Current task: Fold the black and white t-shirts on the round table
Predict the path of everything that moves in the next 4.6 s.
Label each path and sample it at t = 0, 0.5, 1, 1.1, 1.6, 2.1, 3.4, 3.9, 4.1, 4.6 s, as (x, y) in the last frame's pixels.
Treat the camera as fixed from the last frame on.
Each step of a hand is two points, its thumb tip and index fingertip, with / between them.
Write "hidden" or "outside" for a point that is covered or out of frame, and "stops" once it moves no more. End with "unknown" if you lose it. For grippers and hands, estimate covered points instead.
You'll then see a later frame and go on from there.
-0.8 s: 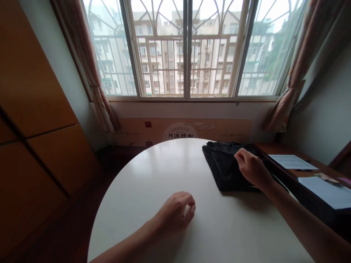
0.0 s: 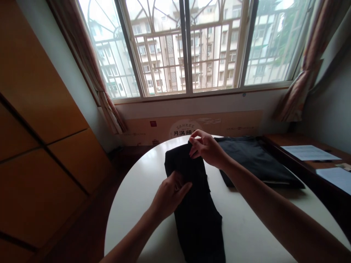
black garment: (195, 201) (198, 202) (174, 160) (158, 142) (169, 151) stops
black garment: (255, 159) (255, 159) (255, 159) (255, 159) (255, 159) (255, 159) (203, 151) (207, 206) (210, 206) (196, 186)
left hand: (189, 181)/(184, 183) (187, 186)/(187, 191) (155, 127)/(151, 135) (147, 110)/(146, 117) (159, 127)/(158, 129) (175, 156)/(170, 149) (180, 142)/(181, 144) (202, 170)/(193, 173) (199, 164)/(194, 170) (183, 148)/(183, 153)
right hand: (187, 138)/(190, 142) (188, 153)/(194, 159) (202, 177)/(208, 184) (203, 174)/(207, 183) (212, 164)/(213, 172) (242, 156)/(247, 153) (217, 167)/(218, 162) (207, 177)/(207, 178) (209, 170)/(216, 176) (204, 188)/(206, 188)

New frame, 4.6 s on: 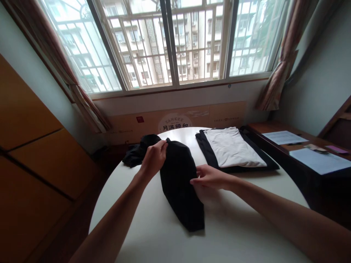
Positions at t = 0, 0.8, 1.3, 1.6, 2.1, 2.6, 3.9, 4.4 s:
black garment: (180, 181) (189, 182) (185, 168) (156, 162) (138, 128) (155, 147) (167, 145) (167, 145)
off-white garment: (233, 148) (233, 148) (233, 148) (233, 148) (233, 148) (227, 144) (181, 162) (178, 162)
left hand: (167, 143)/(168, 148) (181, 161)/(181, 152) (170, 144)/(171, 144) (128, 126)/(129, 126) (124, 91)/(122, 91) (144, 153)/(143, 150) (178, 127)/(178, 134) (171, 129)/(170, 135)
right hand: (190, 182)/(193, 181) (203, 155)/(205, 143) (201, 163)/(199, 153) (201, 164)/(201, 166) (227, 148)/(231, 147) (231, 140)/(230, 142) (193, 167)/(194, 164) (219, 136)/(224, 140)

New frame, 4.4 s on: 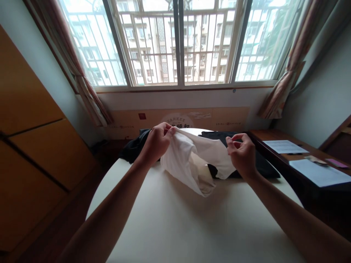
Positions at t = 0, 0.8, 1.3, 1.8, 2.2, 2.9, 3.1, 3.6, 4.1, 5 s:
off-white garment: hidden (203, 173) (193, 155) (181, 147) (140, 116) (152, 141) (145, 141) stops
black t-shirt with pink print: (230, 150) (230, 150) (230, 150) (230, 150) (230, 150) (239, 151) (243, 147) (236, 135) (203, 163) hidden
left hand: (176, 128)/(174, 133) (197, 163)/(193, 165) (173, 131)/(166, 136) (147, 88)/(139, 96) (134, 67)/(129, 72) (140, 144)/(140, 143) (147, 129)/(148, 126) (207, 157)/(203, 159) (181, 125)/(177, 132) (187, 159)/(181, 152)
right hand: (223, 139)/(228, 143) (201, 157)/(201, 152) (209, 147)/(211, 152) (210, 150)/(210, 156) (224, 147)/(223, 149) (234, 146)/(232, 147) (234, 137)/(232, 138) (230, 140)/(231, 141) (211, 149)/(209, 153) (231, 133)/(232, 136)

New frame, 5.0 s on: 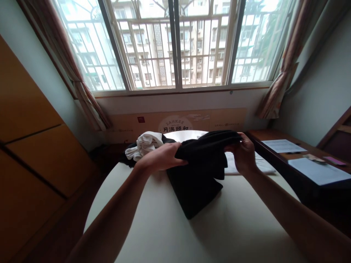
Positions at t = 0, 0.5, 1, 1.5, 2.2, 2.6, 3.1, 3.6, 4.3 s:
black t-shirt with pink print: (199, 168) (192, 170) (194, 171) (192, 161) (194, 163) (173, 172) (183, 171) (200, 184) (198, 174)
left hand: (187, 162)/(180, 155) (177, 131)/(177, 136) (178, 131)/(178, 136) (165, 125)/(166, 129) (146, 117)/(148, 124) (144, 118)/(145, 125) (158, 125)/(157, 133) (184, 166)/(188, 140) unknown
right hand: (229, 135)/(230, 138) (203, 159)/(207, 168) (197, 167)/(198, 163) (207, 151)/(219, 159) (233, 144)/(235, 142) (217, 149)/(218, 161) (210, 162)/(209, 160) (210, 160)/(208, 141) (213, 151)/(222, 158)

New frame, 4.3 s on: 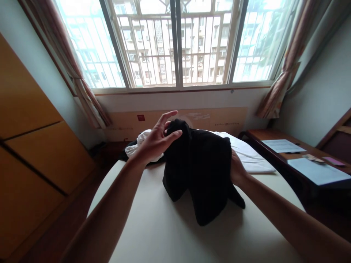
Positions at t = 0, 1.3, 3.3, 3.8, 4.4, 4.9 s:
black t-shirt with pink print: (199, 172) (190, 158) (154, 152) (143, 149) stops
white t-shirt: (248, 155) (248, 155) (229, 153) (226, 152) (220, 148) (179, 192)
right hand: (214, 149)/(223, 156) (239, 130)/(239, 136) (235, 154)/(236, 154) (230, 149)/(229, 149) (226, 139)/(226, 140) (195, 182)/(191, 172)

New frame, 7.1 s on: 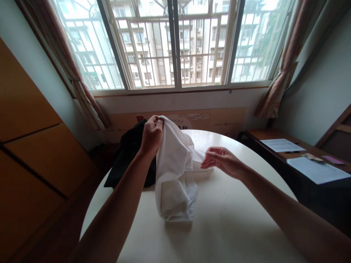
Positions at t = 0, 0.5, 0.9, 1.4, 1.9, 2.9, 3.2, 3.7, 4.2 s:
white t-shirt: (177, 169) (188, 168) (202, 164) (201, 174) (209, 168) (211, 176) (196, 156) (147, 133) (149, 142)
left hand: (162, 118)/(164, 123) (168, 121)/(169, 126) (168, 123)/(169, 127) (181, 140)/(179, 139) (197, 140)/(196, 147) (187, 173)/(190, 165) (179, 136)/(178, 135) (144, 111)/(136, 104) (155, 141)/(144, 130)
right hand: (206, 156)/(205, 160) (202, 150)/(196, 154) (215, 142)/(209, 146) (224, 134)/(224, 140) (220, 140)/(216, 137) (226, 145)/(237, 152) (227, 152)/(232, 158) (225, 154)/(230, 160) (222, 155)/(224, 158)

